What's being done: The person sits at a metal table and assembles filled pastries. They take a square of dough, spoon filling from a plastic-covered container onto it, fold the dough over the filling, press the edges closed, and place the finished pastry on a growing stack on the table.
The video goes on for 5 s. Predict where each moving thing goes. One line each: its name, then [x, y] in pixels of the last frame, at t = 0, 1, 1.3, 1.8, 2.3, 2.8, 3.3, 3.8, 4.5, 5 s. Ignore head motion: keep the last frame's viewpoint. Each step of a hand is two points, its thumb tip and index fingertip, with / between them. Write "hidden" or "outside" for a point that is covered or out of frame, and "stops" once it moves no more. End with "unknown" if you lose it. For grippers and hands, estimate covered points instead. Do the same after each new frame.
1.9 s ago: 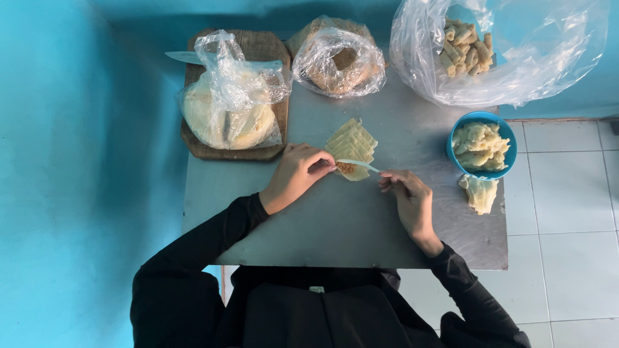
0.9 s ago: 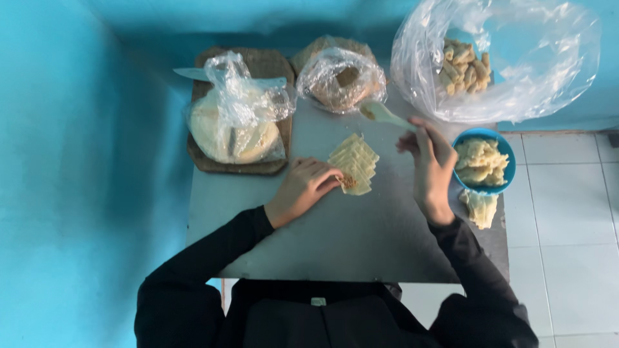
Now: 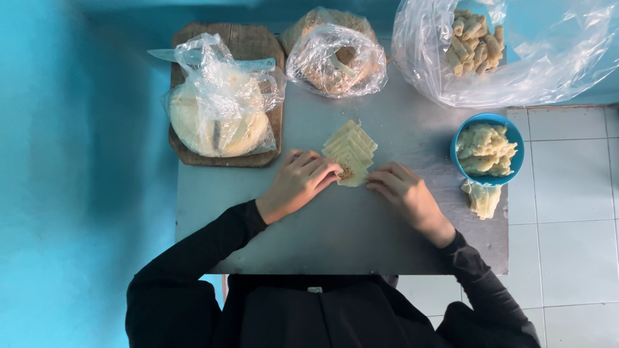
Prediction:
left hand: [335, 179]/[336, 169] [332, 188]/[337, 172] [331, 190]/[334, 173] [330, 191]/[335, 174] [324, 188]/[336, 175] [337, 185]/[333, 177] [334, 177]/[333, 165] [337, 176]/[334, 171] [330, 179]/[332, 171] [335, 170]/[329, 167]
right hand: [372, 189]/[370, 177] [353, 185]/[350, 169] [359, 196]/[348, 177] [366, 199]/[351, 180] [363, 201]/[346, 184] [358, 182]/[360, 173] [357, 182]/[356, 173] [358, 182]/[355, 173] [357, 186]/[352, 174] [354, 172]/[354, 166]

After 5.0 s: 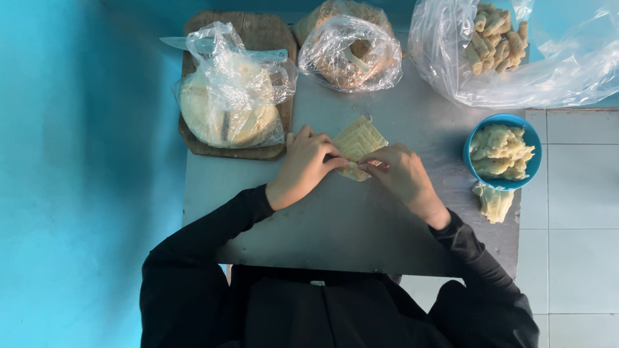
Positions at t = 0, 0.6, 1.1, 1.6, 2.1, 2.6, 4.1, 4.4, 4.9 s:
dough wrapper with filling: [352, 165] [353, 165] [354, 161] [353, 159] [355, 159] [357, 155] [356, 145] [366, 148] [380, 140]
left hand: [345, 165]/[338, 162] [343, 172]/[340, 162] [344, 163]/[338, 159] [348, 161]/[348, 149] [347, 160]/[347, 156] [340, 155]/[351, 149] [341, 157]/[348, 141] [334, 175]/[330, 165] [337, 176]/[334, 170]
right hand: [364, 168]/[364, 162] [370, 175]/[365, 165] [367, 169]/[372, 162] [367, 169]/[359, 157] [366, 169]/[362, 159] [364, 164]/[364, 154] [365, 156]/[364, 141] [365, 158]/[364, 147] [376, 141]/[378, 132]

